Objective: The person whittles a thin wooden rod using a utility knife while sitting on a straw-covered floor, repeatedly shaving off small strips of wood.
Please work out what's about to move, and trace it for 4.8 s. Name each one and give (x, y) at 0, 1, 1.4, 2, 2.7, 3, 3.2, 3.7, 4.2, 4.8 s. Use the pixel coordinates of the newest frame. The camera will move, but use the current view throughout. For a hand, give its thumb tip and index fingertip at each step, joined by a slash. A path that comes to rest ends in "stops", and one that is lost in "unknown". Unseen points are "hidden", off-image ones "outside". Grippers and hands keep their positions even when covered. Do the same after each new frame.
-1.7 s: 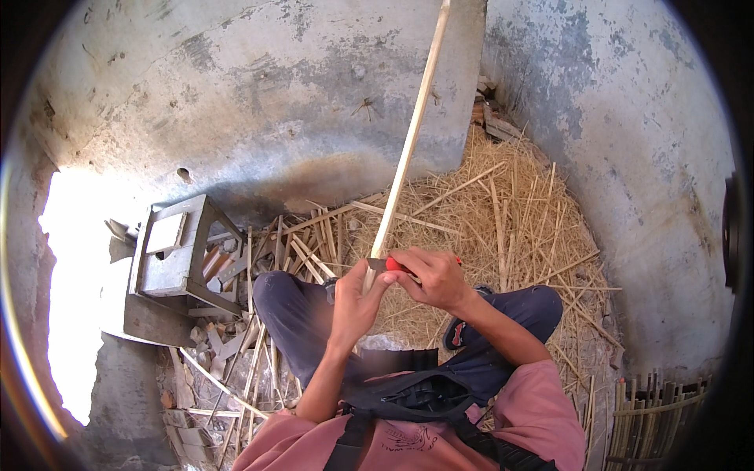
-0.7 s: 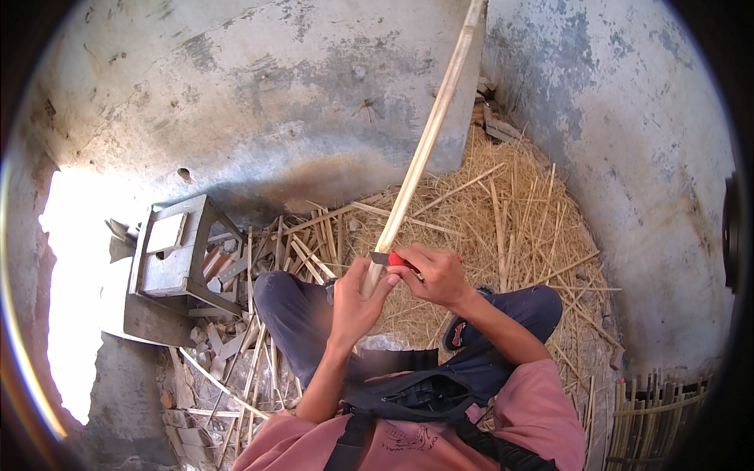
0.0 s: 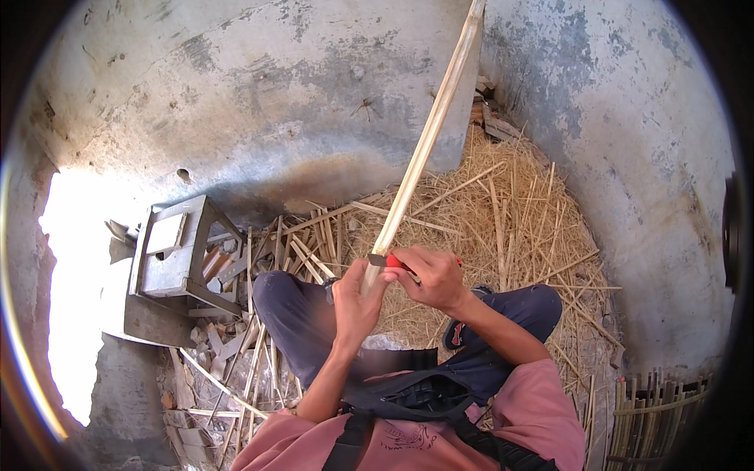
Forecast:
long flat bamboo strip: (422, 155) (425, 155) (430, 153) (430, 144) (423, 182) (397, 198) (378, 192) (404, 182) (435, 157) (402, 152)
red utility knife: (408, 263) (409, 260) (414, 253) (414, 252) (460, 163) (505, 156) (474, 215) (446, 174) (468, 154) (427, 140)
left hand: (393, 270)/(382, 274) (394, 266)/(384, 273) (397, 266)/(380, 277) (396, 270)/(380, 281) (377, 306)/(361, 316) (349, 325)/(341, 335) (345, 314)/(342, 326) (380, 259)/(383, 268) (414, 222)/(424, 226) (394, 226)/(396, 223)
right hand: (388, 272)/(394, 254) (389, 267)/(397, 249) (394, 260)/(402, 243) (394, 259)/(403, 242) (458, 157)/(458, 153) (492, 153)/(498, 154) (460, 214)/(467, 203) (427, 156)/(422, 161) (444, 140)/(444, 134) (411, 122)/(398, 112)

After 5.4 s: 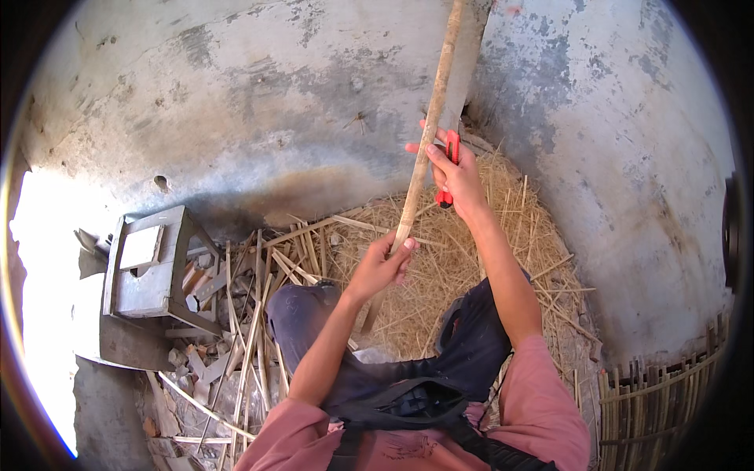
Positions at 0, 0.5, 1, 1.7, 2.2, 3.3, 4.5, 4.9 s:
long flat bamboo strip: (419, 171) (396, 173) (423, 157) (442, 151) (413, 152) (431, 158) stops
red utility knife: (450, 165) (433, 178) (449, 174) (467, 188) (448, 210) (440, 212) (442, 204) (443, 201)
left hand: (412, 239)/(416, 246) (396, 220)/(407, 235) (422, 216)/(417, 227) (432, 204)/(434, 209) (448, 218)/(424, 180) (443, 210)/(437, 192) (434, 206)/(429, 224) (432, 207)/(433, 219)
right hand: (431, 146)/(424, 128) (408, 184)/(408, 168) (423, 183)/(415, 168) (440, 191)/(437, 178) (440, 218)/(438, 198) (436, 221)/(433, 202) (438, 213)/(435, 197) (437, 209)/(435, 193)

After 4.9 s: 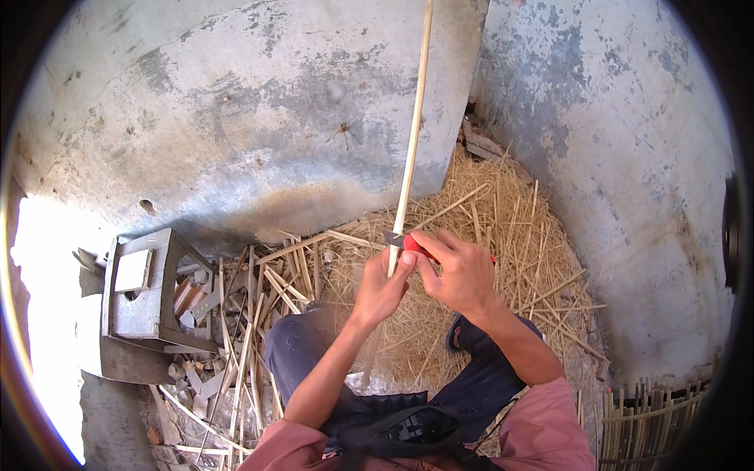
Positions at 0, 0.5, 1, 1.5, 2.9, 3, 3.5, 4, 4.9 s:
long flat bamboo strip: (405, 188) (406, 188) (408, 188) (404, 187) (401, 189) (403, 188) (437, 209) (460, 228) (449, 219)
red utility knife: (424, 246) (419, 254) (423, 252) (423, 248) (422, 243) (424, 236) (487, 164) (545, 157) (482, 213)
curled bamboo shaving: hidden hidden hidden hidden hidden (400, 232) (483, 136) (498, 133) (520, 129)
left hand: (412, 251)/(417, 260) (418, 264)/(413, 265) (415, 263)/(410, 272) (414, 256)/(411, 263) (413, 255)/(404, 254) (415, 260)/(403, 250) (424, 289)/(409, 278) (418, 313)/(398, 299) (406, 295)/(393, 287)
right hand: (417, 255)/(414, 236) (413, 265)/(409, 246) (410, 264)/(409, 241) (415, 257)/(412, 235) (411, 252)/(412, 230) (415, 243)/(416, 223) (476, 162)/(478, 148) (549, 147)/(552, 143) (456, 210)/(451, 198)

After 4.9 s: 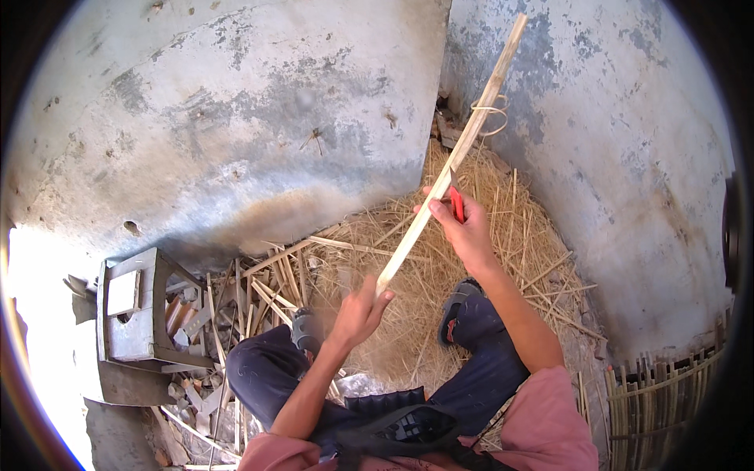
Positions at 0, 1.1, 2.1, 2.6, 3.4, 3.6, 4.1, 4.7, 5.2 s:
long flat bamboo strip: (425, 213) (430, 210) (416, 227) (409, 225) (400, 223) (405, 230) (409, 233) (389, 225) (414, 241)
red utility knife: (457, 204) (477, 219) (467, 209) (482, 204) (508, 195) (498, 194) (481, 206) (506, 201) (468, 214)
curled bamboo shaving: (490, 118) (444, 197) (436, 207) (441, 202) (423, 187) (409, 216) (439, 219) hidden hidden
left hand: (390, 292)/(376, 285) (395, 296)/(393, 296) (389, 286)/(379, 297) (374, 287)/(366, 295) (369, 286)/(361, 291) (373, 290)/(364, 296) (376, 291)/(367, 295) (368, 281)/(361, 285) (385, 297)/(376, 288)
right hand: (431, 203)/(425, 192) (449, 207)/(458, 182) (440, 212)/(455, 187) (456, 210)/(448, 184) (485, 191)/(479, 177) (471, 191)/(466, 181) (455, 206)/(447, 206) (492, 202)/(497, 187) (444, 202)/(433, 200)

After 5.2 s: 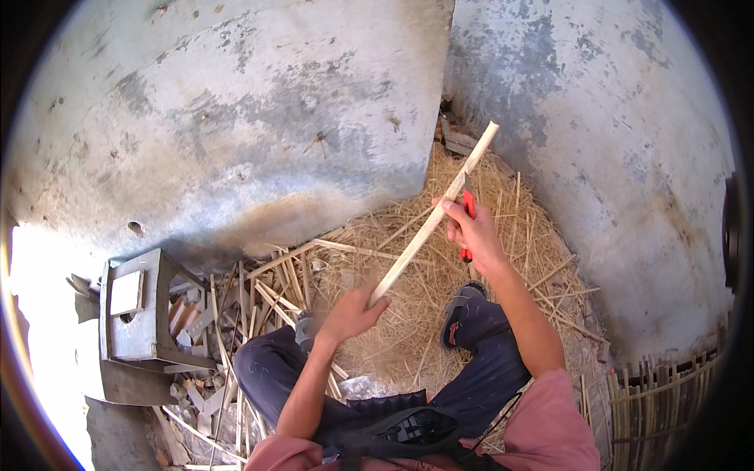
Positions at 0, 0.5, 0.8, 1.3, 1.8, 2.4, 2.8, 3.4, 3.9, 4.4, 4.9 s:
long flat bamboo strip: (415, 245) (403, 245) (393, 249) (381, 248) (376, 248) (378, 251) (386, 259) (390, 271) (381, 269) (378, 265) (375, 261)
red utility knife: (468, 218) (437, 230) (424, 247) (400, 266) (401, 261) (417, 237) (498, 181) (442, 224) (432, 243) (410, 259) (402, 271)
left hand: (386, 301)/(377, 291) (398, 291)/(391, 280) (388, 281)/(380, 272) (386, 278)/(378, 271) (386, 275)/(378, 271) (376, 269)/(372, 277) (385, 278)/(381, 283) (399, 288)/(382, 288) (387, 280)/(378, 283) (384, 277)/(384, 273) (388, 281)/(382, 271)
right hand: (444, 206)/(434, 204) (410, 231)/(402, 225) (411, 256)/(415, 241) (391, 278)/(398, 264) (390, 273)/(396, 259) (405, 241)/(409, 230) (491, 176)/(488, 177) (418, 227)/(411, 236) (408, 247)/(410, 240) (396, 269)/(402, 257) (390, 281)/(396, 266)

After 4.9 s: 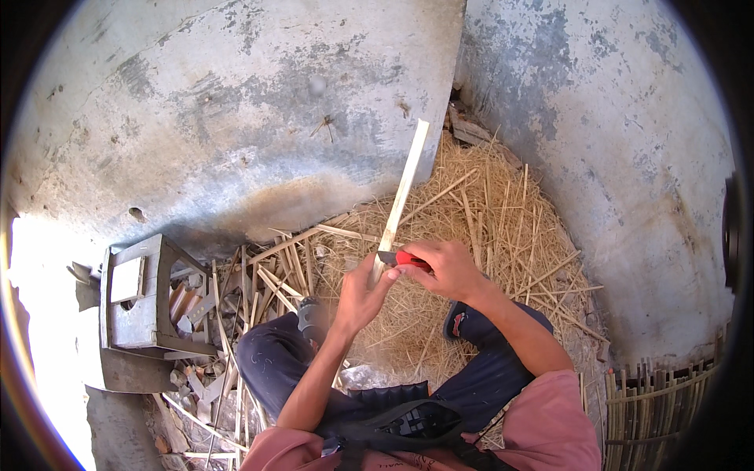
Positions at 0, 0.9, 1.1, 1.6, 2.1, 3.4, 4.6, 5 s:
red utility knife: (412, 260) (415, 260) (415, 253) (453, 209) (414, 253) (413, 248) (411, 252) (414, 245)
left hand: (397, 270)/(390, 260) (396, 265)/(386, 265) (393, 263)/(384, 274) (385, 261)/(382, 277) (392, 263)/(390, 264) (393, 262)/(381, 280) (387, 263)/(379, 269) (388, 262)/(385, 265)
right hand: (400, 270)/(405, 255) (395, 268)/(407, 260) (395, 263)/(406, 253) (436, 216)/(443, 210) (400, 265)/(407, 254) (393, 257)/(401, 245) (397, 264)/(404, 252) (401, 255)/(408, 242)

